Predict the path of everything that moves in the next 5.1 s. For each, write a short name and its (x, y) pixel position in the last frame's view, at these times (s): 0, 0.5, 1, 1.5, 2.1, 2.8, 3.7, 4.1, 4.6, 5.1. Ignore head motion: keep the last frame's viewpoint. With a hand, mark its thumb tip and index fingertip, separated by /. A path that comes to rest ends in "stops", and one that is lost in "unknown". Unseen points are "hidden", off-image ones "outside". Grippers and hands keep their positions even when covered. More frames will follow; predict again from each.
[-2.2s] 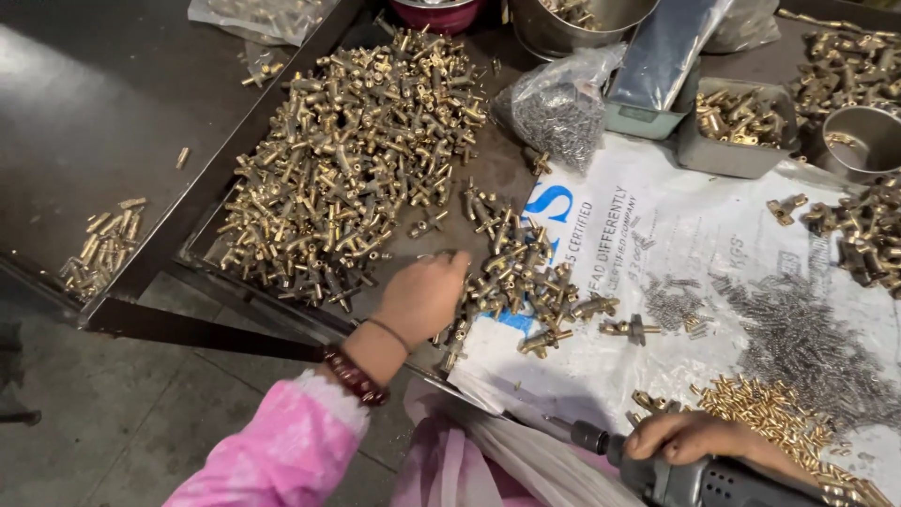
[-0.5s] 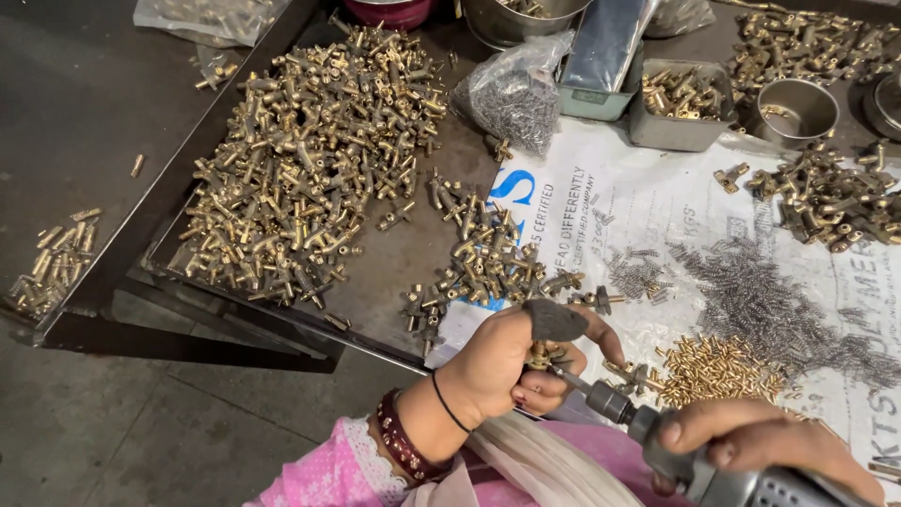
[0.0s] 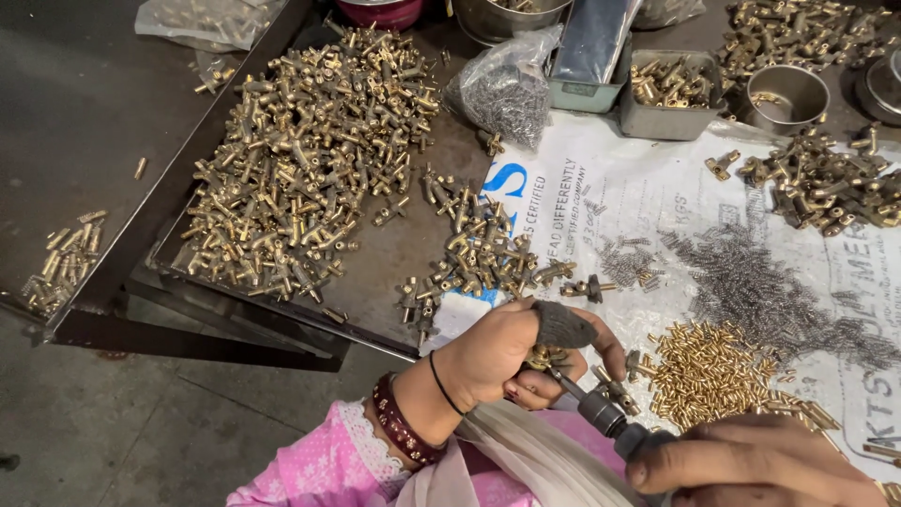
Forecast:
grey electric screwdriver: (645, 451) (632, 451) (634, 456) (632, 467) (631, 472) (647, 469) (674, 446) (788, 448) (756, 456) (766, 400)
brass valve fitting: (543, 359) (543, 360) (539, 357) (534, 362) (536, 367) hidden (570, 327) hidden hidden hidden
brass valve fitting: hidden hidden hidden hidden hidden hidden (396, 295) (540, 359) (549, 348) (550, 349)
left hand: (585, 327)/(611, 364) (583, 335)/(607, 364) (573, 329)/(599, 355) (575, 336)/(597, 385) (575, 342)/(600, 385) (550, 306)/(570, 303) (408, 316)/(420, 285) (554, 304)/(570, 333) (551, 289)/(592, 344) (554, 292)/(593, 326)
right hand: outside/(696, 494) outside/(633, 467) outside/(633, 476) outside/(670, 473) outside/(677, 474) (690, 487)/(658, 465) (688, 446)/(670, 421) (709, 453)/(733, 392) (704, 478)/(731, 405) (755, 434)/(731, 354)

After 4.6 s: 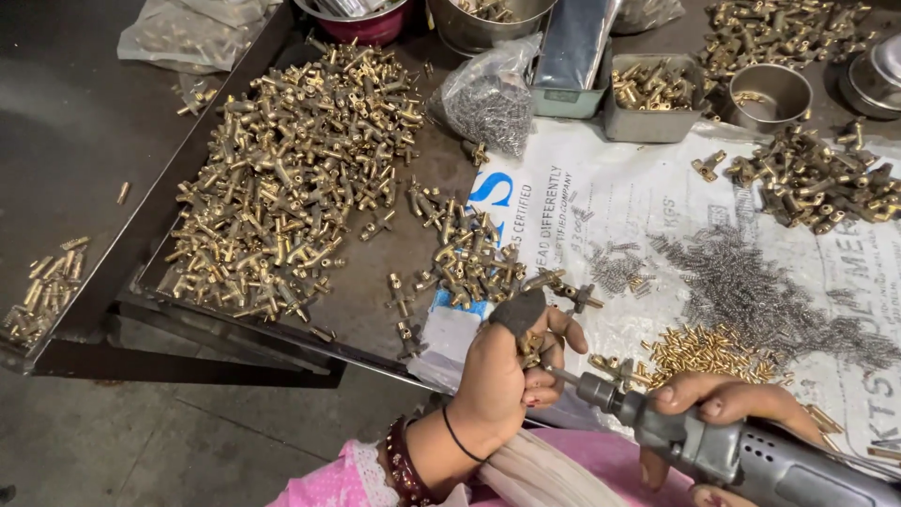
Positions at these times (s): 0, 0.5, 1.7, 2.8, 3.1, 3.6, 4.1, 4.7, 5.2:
grey electric screwdriver: (732, 451) (743, 395) (675, 406) (705, 459) (681, 460) (695, 473) (678, 469) (709, 445) (701, 496)
brass valve fitting: (531, 352) (531, 354) (564, 322) hidden hidden hidden hidden hidden hidden
brass valve fitting: (398, 297) (398, 297) (382, 277) (526, 345) (530, 351) (564, 321) (558, 328) hidden hidden
brass valve fitting: (408, 342) (408, 342) (408, 342) (408, 342) (408, 342) (408, 342) (414, 324) (523, 358) (534, 362)
left hand: (528, 294)/(572, 346) (531, 297)/(571, 328) (381, 298)/(402, 267) (528, 284)/(568, 338) (537, 307)/(569, 337) (537, 319)/(553, 304) (390, 329)/(421, 309) (529, 311)/(553, 354) (535, 321)/(557, 351)
right hand: (683, 476)/(705, 401) (733, 430)/(708, 351) (710, 407)/(704, 343) (661, 483)/(679, 418) (675, 479)/(664, 436) (666, 486)/(655, 443) (650, 481)/(650, 439) (658, 470)/(666, 397) outside/(664, 462)

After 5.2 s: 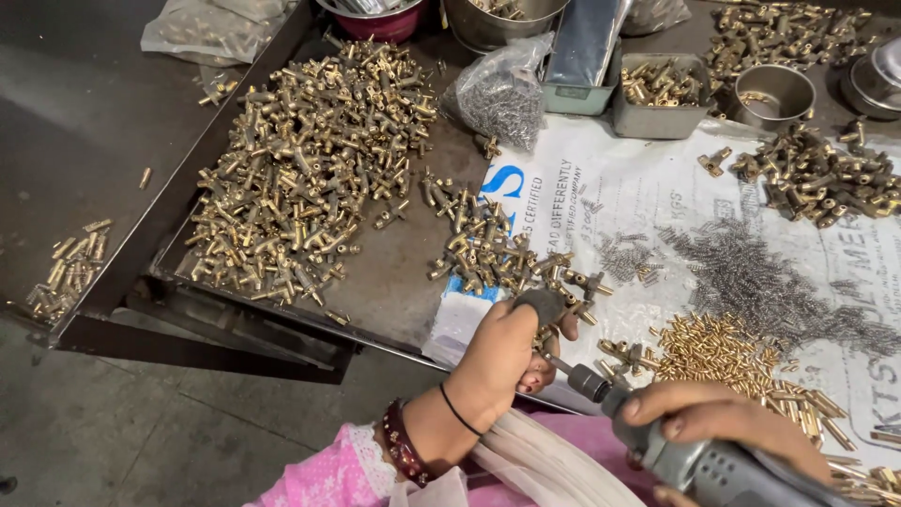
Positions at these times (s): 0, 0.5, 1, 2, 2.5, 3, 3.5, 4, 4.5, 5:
grey electric screwdriver: (704, 465) (603, 425) (646, 466) (752, 433) (719, 457) (713, 485) (701, 460) (797, 350) (736, 319) (769, 347)
brass valve fitting: (543, 342) (537, 354) (594, 346) (594, 346) (594, 346) (594, 346) (594, 346) (594, 346) (594, 346) hidden
left hand: (544, 306)/(565, 334) (547, 326)/(561, 352) (493, 288)/(498, 250) (560, 299)/(568, 330) (562, 300)/(581, 333) (545, 331)/(556, 324) (441, 266)/(447, 246) (445, 293)/(459, 270) (543, 364)/(531, 339) (547, 323)/(555, 310)
right hand: (670, 482)/(668, 433) outside/(619, 481) (653, 475)/(625, 457) (692, 458)/(700, 387) (671, 478)/(686, 429) (739, 481)/(676, 457) (687, 468)/(660, 433) (752, 358)/(755, 315) (738, 364)/(720, 354) (602, 347)/(582, 313)

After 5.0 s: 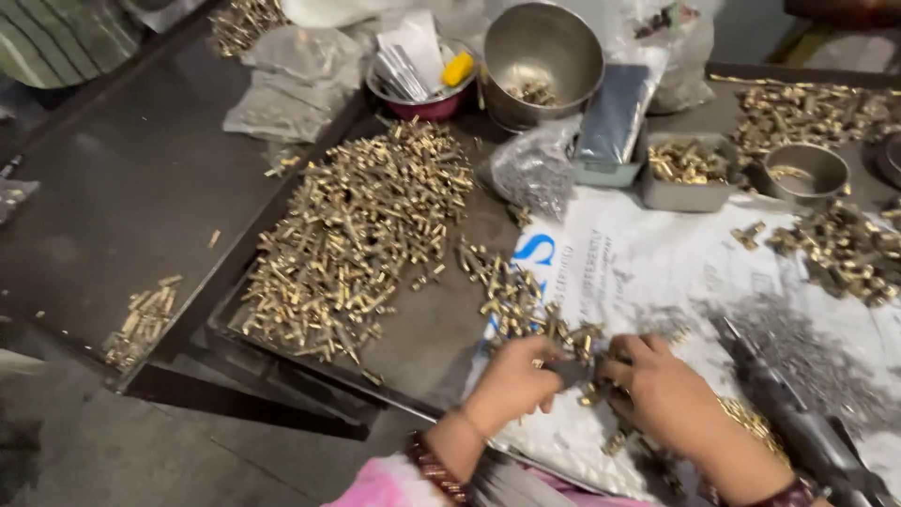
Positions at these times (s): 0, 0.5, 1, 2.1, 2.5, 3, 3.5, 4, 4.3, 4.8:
handful of brass fittings: (580, 359) (596, 364) (613, 369) (514, 362) (130, 278) (118, 337) (142, 325) (177, 307) stops
loose pile of brass valve fittings: (514, 296) (514, 296) (514, 296) (514, 296) (514, 296) (514, 296) (514, 296) (514, 296) (524, 329) (516, 325)
small bunch of brass fittings: (637, 433) (637, 433) (637, 433) (637, 433) (637, 433) (637, 433) (637, 433) (675, 438) (582, 371) hidden
left hand: (558, 380)/(567, 367) (576, 377)/(575, 377) (562, 344)/(597, 346) (482, 335)/(523, 332) (84, 282)/(120, 252) (178, 288)/(167, 277) (566, 435)/(581, 388) (559, 396)/(584, 367) (487, 332)/(494, 294) (507, 277)/(494, 245)
right hand: (615, 406)/(594, 371) (671, 373)/(666, 352) (689, 345)/(653, 340) (645, 329)/(578, 317) (722, 352)/(687, 353) (710, 397)/(695, 391) (682, 477)/(676, 427) (661, 450)/(663, 414) (593, 359)/(589, 334) (540, 331)/(558, 289)

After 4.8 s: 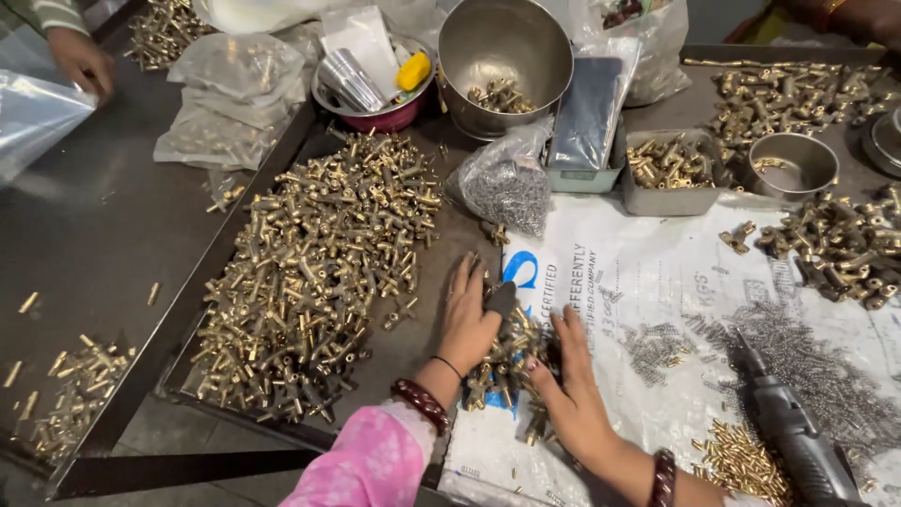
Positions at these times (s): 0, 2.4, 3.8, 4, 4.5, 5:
loose pile of brass valve fittings: (510, 355) (495, 330) stops
brass valve body: hidden hidden (698, 426) (707, 441) (728, 440) (670, 407)
left hand: (498, 297)/(481, 261) (333, 142)/(327, 117) (703, 456)/(714, 438) (705, 463)/(722, 439) (726, 476)/(748, 461) (674, 437)/(700, 412)
right hand: (536, 367)/(556, 315) (895, 430)/(892, 408) (618, 275)/(613, 267) (688, 320)/(683, 301) (774, 465)/(768, 452) outside

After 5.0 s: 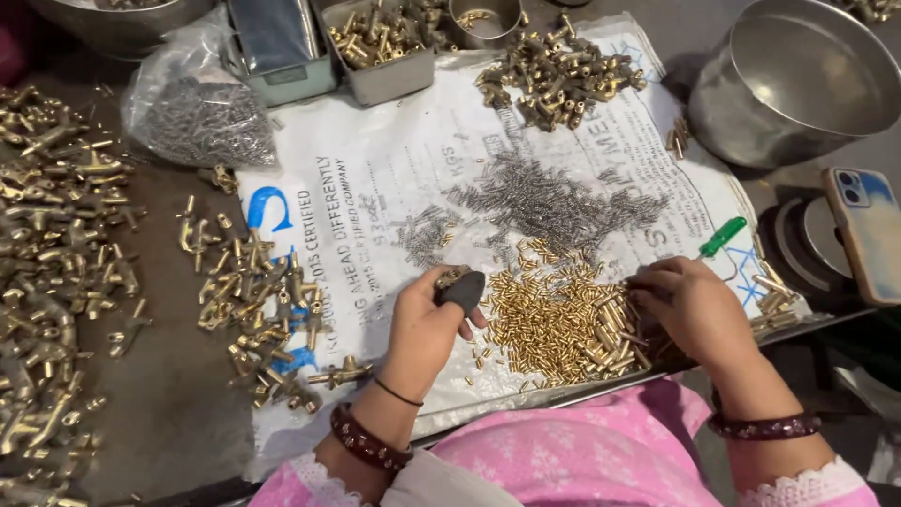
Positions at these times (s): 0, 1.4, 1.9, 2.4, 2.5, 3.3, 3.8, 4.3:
brass valve body: (450, 282) (470, 294) (455, 293) (468, 305) (467, 310) hidden hidden hidden
heap of brass valve bodies: (556, 77) (556, 77) (556, 77) (556, 77) (556, 77) (523, 92) (500, 188) (466, 167)
left hand: (463, 305)/(474, 273) (466, 262)/(488, 288) (448, 254)/(477, 291) (462, 270)/(480, 295) (466, 273)/(483, 299) (451, 281)/(471, 295) (459, 300)/(474, 289) (447, 299)/(464, 278)
right hand: (643, 292)/(641, 275) (536, 233)/(528, 223) (505, 261)/(499, 248) (485, 299)/(488, 286) (487, 294)/(491, 282) (552, 72)/(541, 63) (510, 39)/(515, 25) (474, 98)/(462, 88)

